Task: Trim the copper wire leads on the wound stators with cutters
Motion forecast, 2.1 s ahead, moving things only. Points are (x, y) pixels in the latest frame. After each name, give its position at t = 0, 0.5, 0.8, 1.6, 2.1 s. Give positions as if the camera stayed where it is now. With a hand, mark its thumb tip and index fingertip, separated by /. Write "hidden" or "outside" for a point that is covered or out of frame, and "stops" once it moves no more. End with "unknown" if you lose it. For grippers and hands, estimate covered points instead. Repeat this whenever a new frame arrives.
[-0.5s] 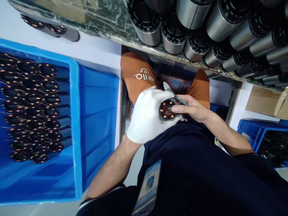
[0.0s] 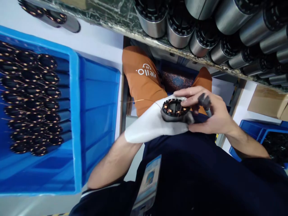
copper-wound stator: (174, 110) (177, 110) (178, 105) (183, 106) (184, 132)
teal-handled cutters: (203, 104) (202, 118) (203, 115) (200, 102) (185, 110)
left hand: (186, 129)/(192, 111) (188, 121)/(185, 111) (188, 113)/(179, 103) (196, 116)/(192, 113) unknown
right hand: (183, 127)/(180, 107) (208, 116)/(189, 104) (202, 117)/(184, 101) (199, 111)/(184, 94) (190, 138)/(186, 127)

